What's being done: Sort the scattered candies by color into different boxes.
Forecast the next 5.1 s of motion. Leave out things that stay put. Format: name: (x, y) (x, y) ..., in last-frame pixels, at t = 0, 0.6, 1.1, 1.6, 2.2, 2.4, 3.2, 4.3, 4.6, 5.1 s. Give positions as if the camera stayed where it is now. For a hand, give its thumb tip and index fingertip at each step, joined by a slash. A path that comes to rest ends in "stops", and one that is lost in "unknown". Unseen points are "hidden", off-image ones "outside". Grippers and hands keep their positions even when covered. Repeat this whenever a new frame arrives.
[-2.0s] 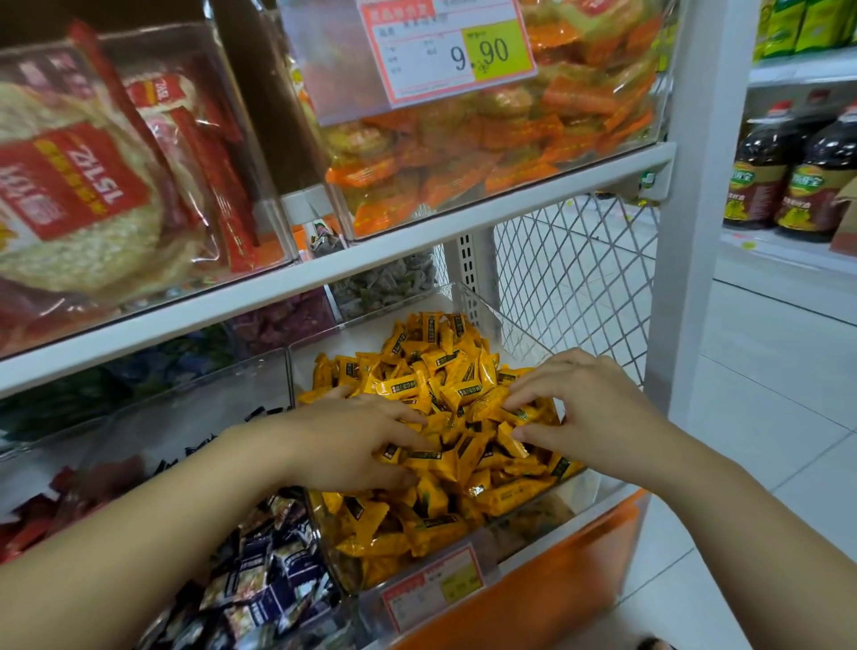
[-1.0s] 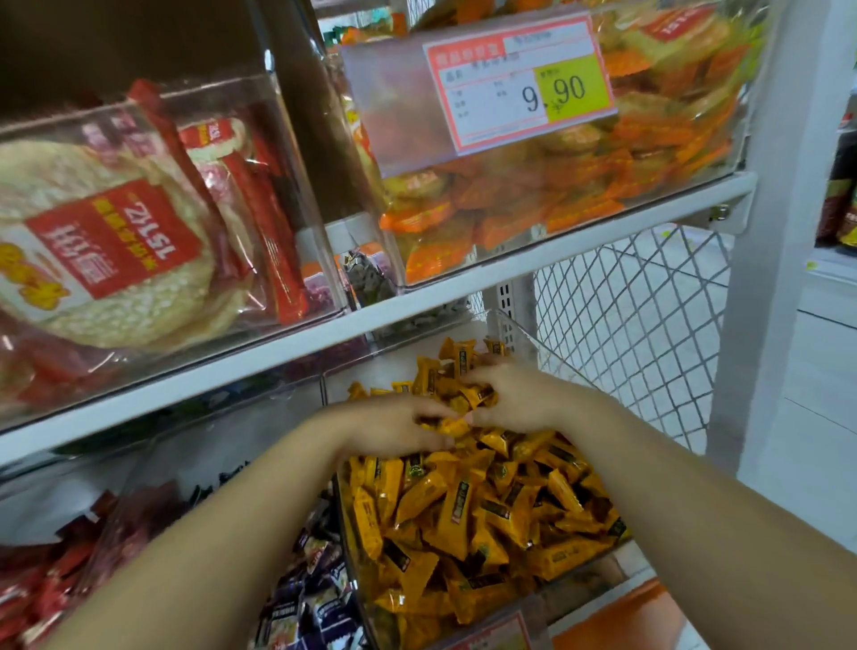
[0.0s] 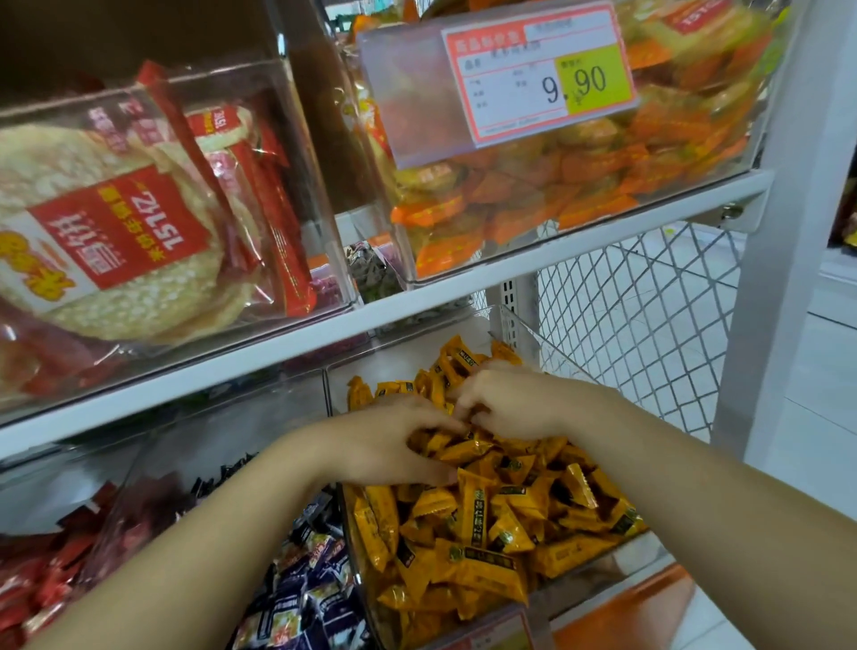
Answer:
pile of yellow wrapped candies: (475, 469) (474, 456) (470, 461) (477, 458) (482, 464) (478, 462) (497, 459) stops
left hand: (460, 473)/(472, 424) (425, 465)/(431, 421) (425, 431)/(443, 414) (414, 428)/(430, 416) (442, 426)/(468, 406) (430, 425)/(448, 397) (495, 423)/(503, 423) (537, 378)/(516, 363) (498, 418)/(489, 418) (471, 446)/(481, 422)
right hand: (466, 413)/(439, 420) (501, 405)/(490, 391) (475, 427)/(444, 440) (513, 388)/(474, 368) (525, 406)/(487, 411) (524, 406)/(488, 414) (553, 396)/(524, 382) (555, 378)/(527, 368) (549, 385)/(522, 372) (546, 390)/(523, 376)

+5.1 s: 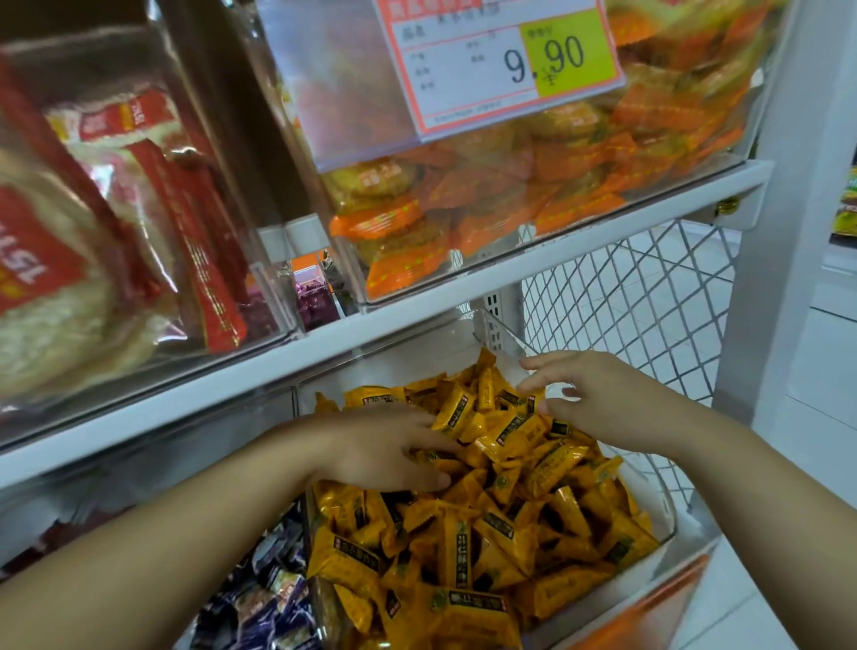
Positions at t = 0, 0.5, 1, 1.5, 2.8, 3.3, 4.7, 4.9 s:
pile of yellow wrapped candies: (475, 476) (473, 478) (478, 475) (472, 474) (474, 493) (467, 485) (489, 505) (480, 497)
left hand: (452, 468)/(463, 438) (433, 480)/(452, 452) (502, 401)/(519, 392) (456, 422)/(450, 428) (528, 456)/(543, 432) (459, 418)/(480, 388) (541, 452)/(565, 408) (635, 576)/(685, 546)
right hand: (531, 402)/(506, 387) (530, 408)/(504, 388) (546, 392)/(517, 384) (548, 390)/(521, 387) (606, 428)/(573, 421) (604, 429)/(574, 418) (619, 450)/(588, 441) (631, 455)/(603, 450)

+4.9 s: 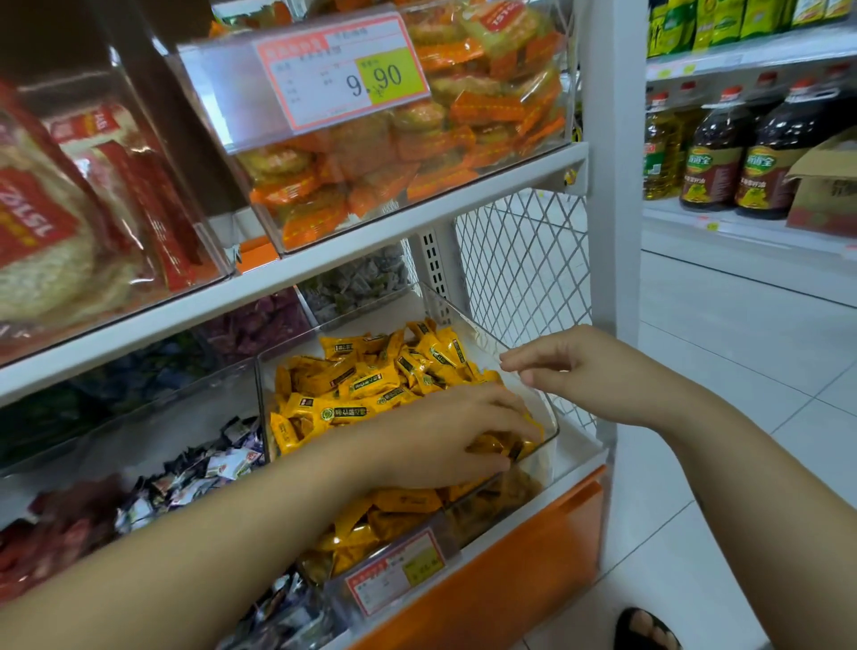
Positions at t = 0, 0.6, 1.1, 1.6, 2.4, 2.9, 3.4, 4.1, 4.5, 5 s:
pile of yellow wrapped candies: (402, 415) (411, 418) (414, 428) (412, 433) (381, 446) (368, 451) (348, 445) (361, 440) (372, 432) (374, 430)
left hand: (515, 457)/(552, 434) (485, 472)/(523, 429) (467, 437)/(483, 401) (451, 401)/(465, 379) (346, 490)/(355, 432) (318, 484)/(322, 436) (307, 485)/(309, 429) (293, 449)/(309, 408) (332, 462)/(350, 430) (337, 423)/(334, 377)
right hand: (516, 374)/(491, 369) (527, 379)/(504, 374) (529, 381)/(503, 377) (514, 381)/(489, 375) (405, 434)/(371, 433) (382, 437)/(364, 446) (329, 492)/(329, 508) (345, 389)/(326, 394) (369, 432)/(352, 416) (353, 421)/(339, 394)

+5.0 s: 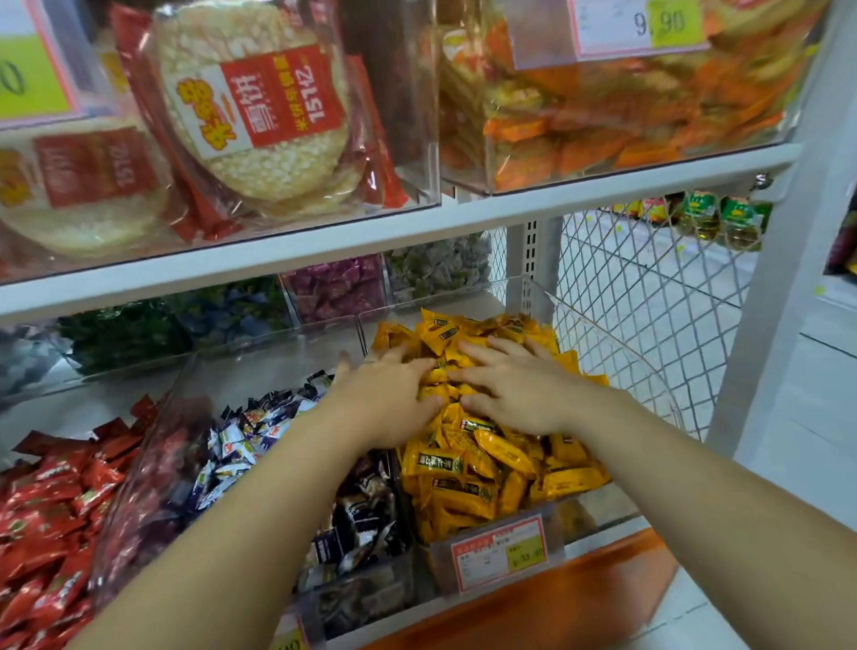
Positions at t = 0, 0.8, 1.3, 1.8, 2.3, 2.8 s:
pile of yellow wrapped candies: (475, 409) (485, 403) (498, 394) stops
left hand: (444, 392)/(441, 348) (446, 361)/(454, 324) (312, 477)/(332, 430) (224, 481)/(251, 451) (106, 497)/(130, 455) (102, 504)/(91, 467)
right hand: (458, 395)/(441, 367) (529, 462)/(481, 378) (346, 471)/(332, 426) (297, 502)/(300, 455) (287, 470)/(273, 438) (299, 478)/(296, 435)

